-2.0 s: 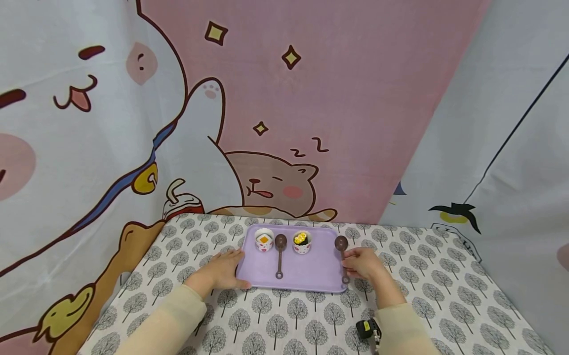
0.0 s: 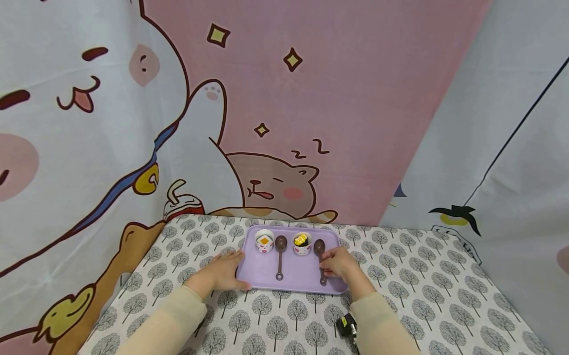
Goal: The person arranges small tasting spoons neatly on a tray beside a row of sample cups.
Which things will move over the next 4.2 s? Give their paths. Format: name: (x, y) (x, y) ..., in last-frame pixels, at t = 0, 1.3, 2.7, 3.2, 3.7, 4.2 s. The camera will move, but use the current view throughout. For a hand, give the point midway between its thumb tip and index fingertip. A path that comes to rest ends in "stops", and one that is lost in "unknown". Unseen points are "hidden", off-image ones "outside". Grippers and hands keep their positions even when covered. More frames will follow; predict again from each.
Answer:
right hand: (328, 265) (329, 264) (335, 265) (339, 264) stops

